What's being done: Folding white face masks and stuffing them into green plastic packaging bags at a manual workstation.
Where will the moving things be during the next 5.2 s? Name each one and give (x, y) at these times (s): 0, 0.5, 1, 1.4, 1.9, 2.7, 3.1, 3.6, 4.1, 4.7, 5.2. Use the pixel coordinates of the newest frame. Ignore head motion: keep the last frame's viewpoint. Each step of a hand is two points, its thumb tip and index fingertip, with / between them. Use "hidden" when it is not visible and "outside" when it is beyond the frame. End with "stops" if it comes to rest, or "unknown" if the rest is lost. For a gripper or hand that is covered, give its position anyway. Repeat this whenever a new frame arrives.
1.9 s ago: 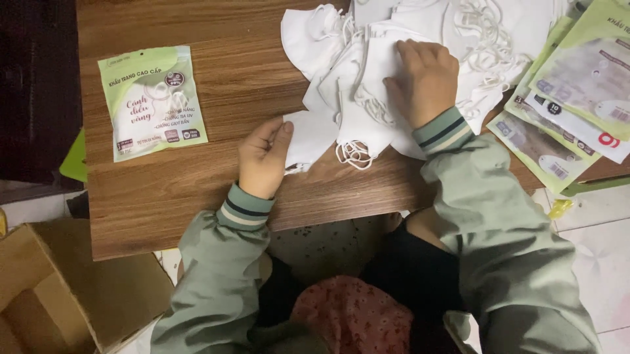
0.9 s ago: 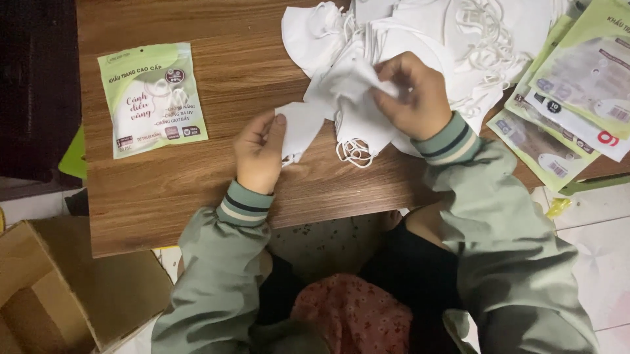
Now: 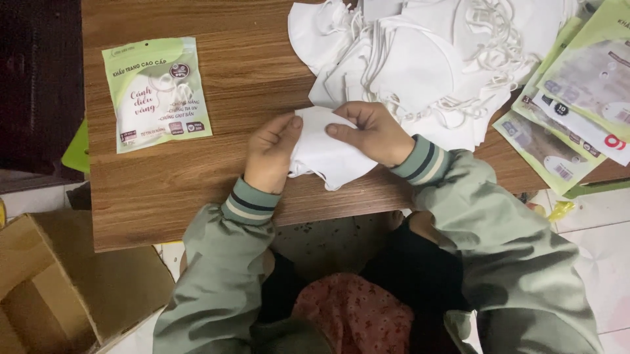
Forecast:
stack of white face masks: (313, 146) (319, 142) (324, 146) (317, 134) (311, 130) (321, 143) (324, 147) (329, 147) (315, 133) (317, 147) (324, 145)
white face mask: (415, 69) (415, 69) (415, 69) (415, 69) (387, 93) hidden hidden hidden hidden hidden hidden
white face mask: hidden hidden hidden hidden hidden (415, 66) (415, 66) (410, 68) (386, 101) (335, 149) hidden
right hand: (325, 128)/(325, 127) (319, 134)/(332, 97) (354, 103)/(356, 80) (398, 73)/(424, 27) (403, 65)/(404, 67) (357, 96)/(359, 85) (399, 76)/(426, 31) (410, 73)/(422, 57) (400, 81)/(408, 70) (332, 129)/(334, 126) (333, 128)/(334, 116)

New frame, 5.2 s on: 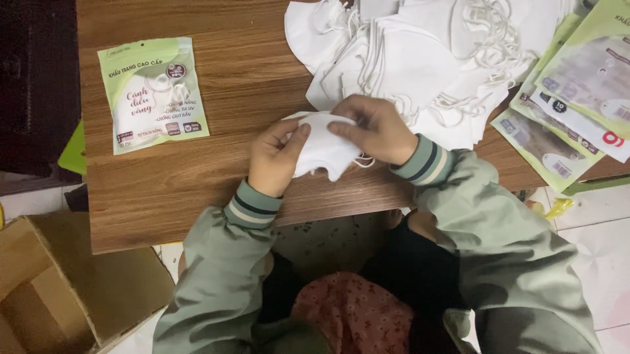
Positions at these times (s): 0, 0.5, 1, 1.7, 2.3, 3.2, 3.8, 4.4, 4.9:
stack of white face masks: (321, 145) (315, 135) (312, 133) (317, 148) (321, 144) (313, 137) (304, 133) (314, 150) (310, 138)
white face mask: (416, 64) (416, 64) (390, 91) (329, 148) hidden hidden hidden hidden hidden
white face mask: hidden hidden hidden (408, 67) (408, 67) (408, 67) (366, 108) (319, 153) hidden
left hand: (306, 126)/(309, 124) (295, 123)/(297, 116) (291, 121)/(294, 114) (301, 123)/(303, 122) (297, 126)/(298, 121) (295, 126)/(297, 119) (287, 120)/(290, 110) (305, 125)/(303, 121) (295, 124)/(292, 117)
right hand: (330, 127)/(331, 115) (401, 75)/(422, 28) (404, 65)/(404, 59) (330, 123)/(332, 118) (333, 113)/(332, 104) (405, 68)/(413, 40) (378, 90)/(381, 85) (322, 130)/(323, 129) (344, 103)/(345, 93)

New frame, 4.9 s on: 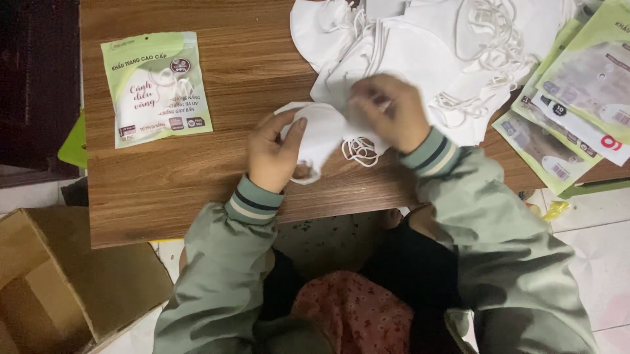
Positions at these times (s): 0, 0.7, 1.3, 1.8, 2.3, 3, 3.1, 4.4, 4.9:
white face mask: (419, 59) (404, 65) (349, 125) (329, 142) hidden hidden hidden hidden hidden
white face mask: hidden hidden hidden (415, 58) (415, 58) (415, 58) (415, 58) (408, 75) (384, 130)
right hand: (350, 100)/(351, 91) (413, 68)/(425, 35) (351, 103)/(351, 96) (331, 119)/(333, 113) (381, 78)/(376, 66) (401, 75)/(420, 37) (405, 74)/(421, 42) (404, 82)/(409, 64) (365, 108)/(367, 105)

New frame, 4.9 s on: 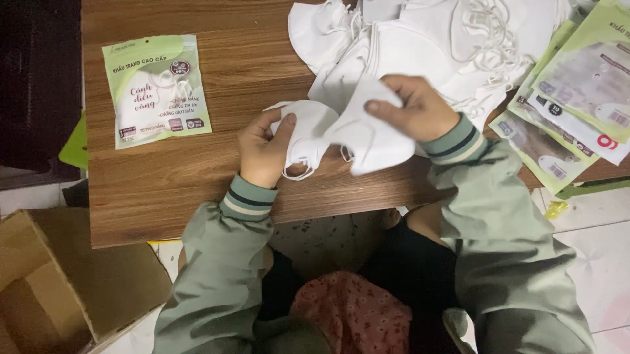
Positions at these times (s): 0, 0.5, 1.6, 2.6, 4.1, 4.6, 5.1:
stack of white face masks: (307, 133) (312, 146) (312, 136) (312, 137) (308, 144) (308, 139) (297, 163)
white face mask: (372, 128) (334, 153) hidden hidden hidden hidden hidden
white face mask: hidden (404, 63) (404, 63) (401, 62) (333, 135) hidden hidden
left hand: (289, 118)/(287, 112) (305, 125)/(305, 119) (297, 124)/(294, 113) (296, 124)/(293, 113) (286, 115)/(286, 108) (288, 122)/(276, 109) (272, 128)/(277, 121)
right hand: (360, 109)/(362, 106) (327, 136)/(330, 135) (408, 73)/(426, 38) (406, 75)/(429, 46) (333, 117)/(335, 110) (331, 120)/(325, 93) (317, 157)/(297, 135)

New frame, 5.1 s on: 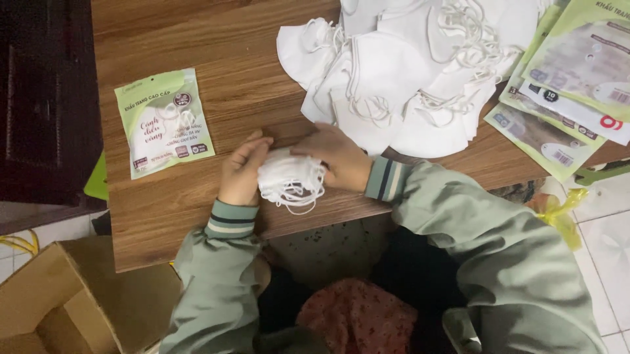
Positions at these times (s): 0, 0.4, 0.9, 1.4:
stack of white face masks: (291, 176) (292, 164) (294, 172) (309, 161)
left hand: (265, 146)/(269, 138) (251, 144)/(265, 144) (253, 142)/(273, 141) (294, 144)/(275, 114)
right hand: (308, 168)/(288, 150) (297, 170)/(301, 156) (299, 177)/(303, 162) (310, 144)/(311, 115)

